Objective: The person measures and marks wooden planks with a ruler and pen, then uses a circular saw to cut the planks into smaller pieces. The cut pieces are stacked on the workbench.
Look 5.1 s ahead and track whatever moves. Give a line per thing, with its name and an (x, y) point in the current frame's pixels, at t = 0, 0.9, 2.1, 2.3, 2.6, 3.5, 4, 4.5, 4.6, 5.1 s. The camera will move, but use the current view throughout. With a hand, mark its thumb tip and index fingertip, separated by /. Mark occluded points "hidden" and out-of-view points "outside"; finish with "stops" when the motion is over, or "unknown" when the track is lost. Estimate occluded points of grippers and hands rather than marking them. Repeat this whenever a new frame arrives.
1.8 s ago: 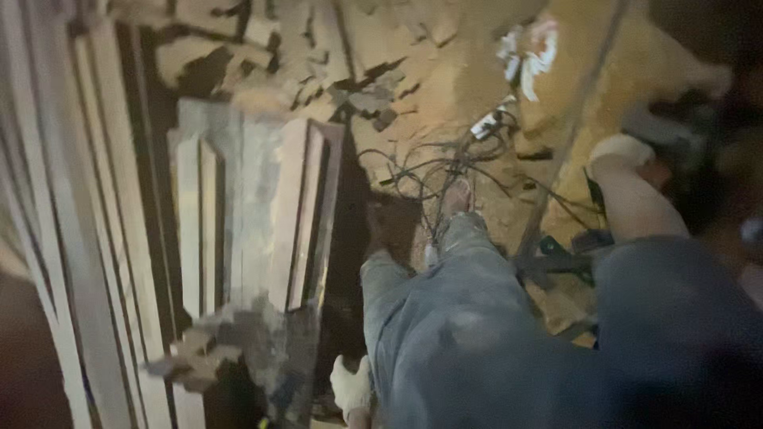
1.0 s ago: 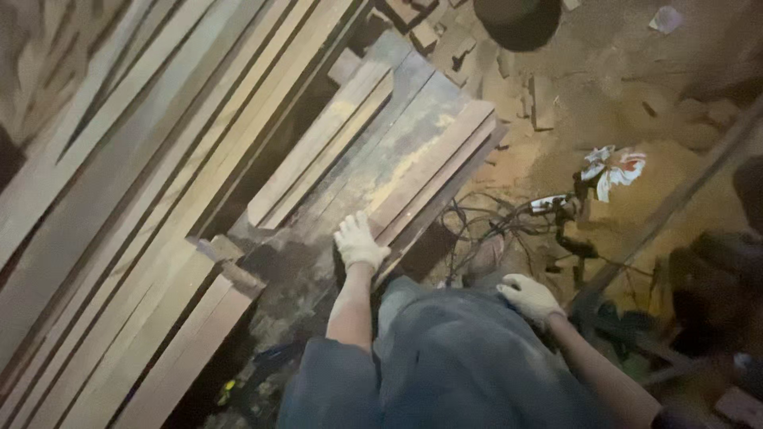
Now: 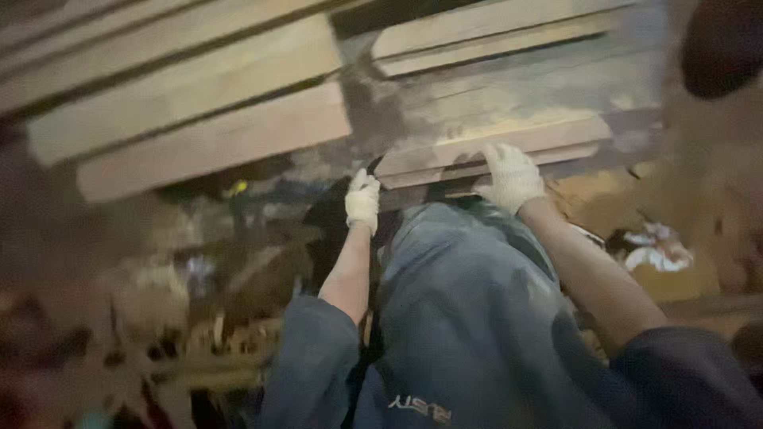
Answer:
bunch of short planks with angled ends: (489, 153) (525, 7) (537, 18) stops
pair of reddish wooden planks: (215, 143) (215, 143) (309, 91) (321, 118) (396, 157) (502, 150) (530, 155) (535, 141) (528, 135) (523, 117)
left hand: (379, 185)/(369, 176) (377, 243)/(375, 235) (241, 105)/(226, 49) (279, 128)/(283, 92) (405, 210)/(403, 169) (541, 187)/(550, 145) (556, 199)/(563, 152) (522, 204)/(537, 148) (510, 200)/(526, 145) (502, 197)/(516, 158)
right hand: (479, 193)/(489, 154) (486, 44)/outside (379, 87)/(389, 83) (425, 118)/(435, 112) (554, 179)/(547, 174) (546, 290)/(534, 297) (520, 289)/(515, 290) (534, 284)/(531, 284) (534, 281)/(531, 282) (539, 295)/(534, 294)

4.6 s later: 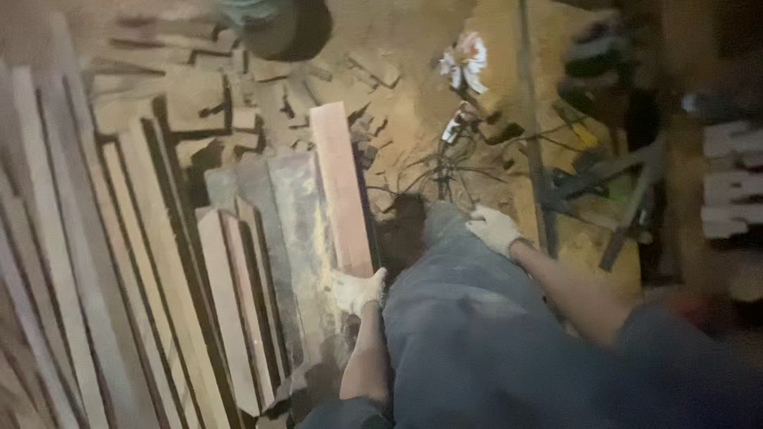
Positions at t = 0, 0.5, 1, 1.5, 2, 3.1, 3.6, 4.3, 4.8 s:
red circular saw: (600, 72) (600, 72) (600, 72) (592, 73) (546, 91) (237, 249) (198, 265) (184, 267) (195, 244)
pair of reddish wooden planks: (346, 209) (337, 215) (302, 259) (317, 231) (320, 239) (330, 234) (323, 244) stops
left hand: (383, 271)/(327, 273) (380, 280)/(340, 278) (351, 287)/(297, 290) (330, 229)/(293, 236) (329, 235)/(290, 243) (329, 246)/(292, 246) (333, 247)/(290, 249) (335, 248)/(290, 247) (329, 242)/(288, 246)
right hand: (468, 225)/(475, 217) (485, 215)/(489, 211) (514, 134)/(520, 130) (560, 99)/(582, 91) (575, 67)/(602, 69) (368, 215)/(369, 213) (337, 222)/(341, 220) (324, 213)/(331, 212) (328, 201)/(335, 197)

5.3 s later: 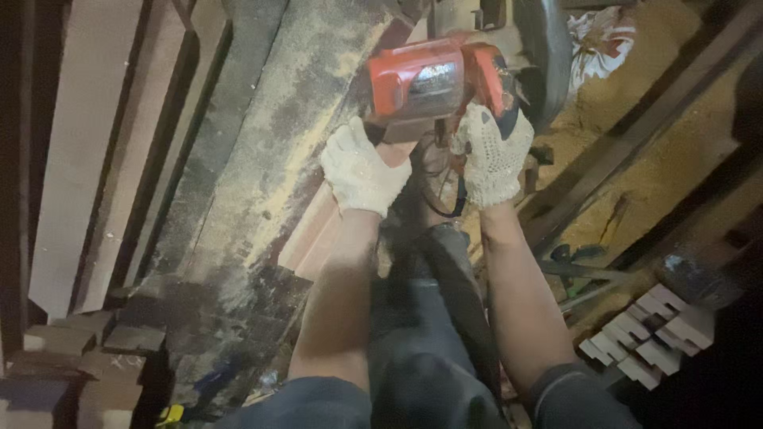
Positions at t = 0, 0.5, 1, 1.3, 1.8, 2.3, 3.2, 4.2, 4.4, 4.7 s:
red circular saw: (465, 66) (465, 42) (503, 75) (540, 72) (561, 52) (557, 43) (529, 48) (638, 102) (639, 88) (629, 73)
pair of reddish wooden planks: (367, 138) (368, 133) (380, 130) (387, 129) (394, 134) (394, 140) (392, 147) (362, 150) (199, 151) (289, 171)
left hand: (404, 155)/(354, 116) (401, 153)/(351, 113) (412, 161)/(358, 116) (427, 151)/(365, 109) (436, 131)/(387, 101) (435, 132)/(389, 104) (434, 132)/(391, 104) (409, 138)/(349, 115) (285, 169)/(253, 152) (263, 195)/(268, 180)
right hand: (476, 121)/(486, 106) (480, 88)/(485, 76) (515, 125)/(517, 120) (555, 124)/(560, 96) (603, 103)/(596, 62) (601, 94)/(594, 54) (570, 95)/(560, 58) (660, 141)/(650, 133) (658, 121)/(650, 127) (651, 104)/(643, 116)

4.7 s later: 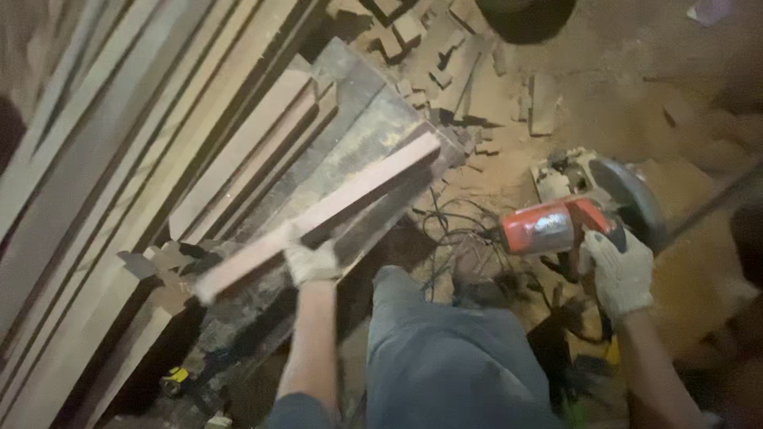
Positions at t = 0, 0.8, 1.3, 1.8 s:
red circular saw: (578, 212) (576, 225) (543, 261) (476, 218)
pair of reddish wooden planks: (320, 217) (395, 191) (401, 197) (398, 202)
left hand: (294, 227)/(301, 219) (403, 218)/(368, 181) (406, 233)/(376, 198) (397, 233)/(374, 207)
right hand: (593, 237)/(589, 247) (588, 252)/(581, 261) (546, 287)/(544, 288) (473, 253)/(472, 255)

